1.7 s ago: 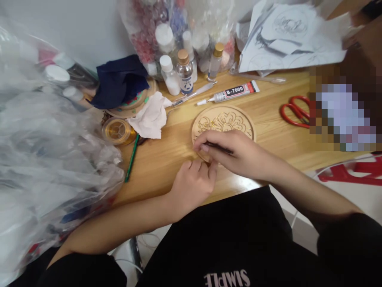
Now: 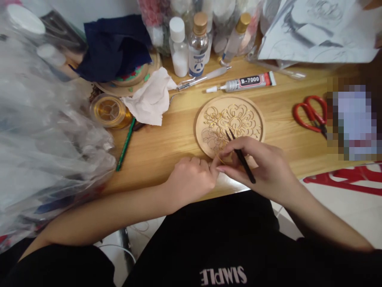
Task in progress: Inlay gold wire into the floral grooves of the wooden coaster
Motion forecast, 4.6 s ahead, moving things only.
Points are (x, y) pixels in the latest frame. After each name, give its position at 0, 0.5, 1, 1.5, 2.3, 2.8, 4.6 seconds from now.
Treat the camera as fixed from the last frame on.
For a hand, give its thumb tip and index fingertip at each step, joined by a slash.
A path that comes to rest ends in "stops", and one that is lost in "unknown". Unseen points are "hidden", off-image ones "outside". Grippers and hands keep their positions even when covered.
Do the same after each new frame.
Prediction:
black tweezers: (241, 157) (247, 157) (246, 166) (246, 173) (248, 175) (257, 171) (265, 160)
thin gold wire piece: (220, 160) (225, 165) (226, 164) (225, 162) (226, 164) (228, 164) (229, 162)
left hand: (204, 166)/(209, 164) (205, 164)/(217, 153) (205, 163)/(218, 152) (206, 163)/(217, 153) (205, 162)/(218, 151) (204, 164)/(217, 153) (205, 162)/(216, 154)
right hand: (220, 168)/(224, 158) (225, 172)/(229, 152) (230, 169)/(232, 163) (234, 171)/(227, 164) (238, 172)/(231, 168) (234, 176)/(235, 162) (243, 169)/(250, 156)

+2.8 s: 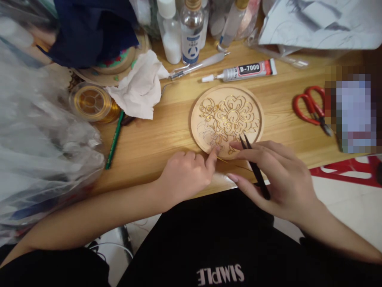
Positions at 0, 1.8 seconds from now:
black tweezers: (255, 167) (264, 155)
right hand: (231, 172)/(232, 158) (241, 165)/(249, 152)

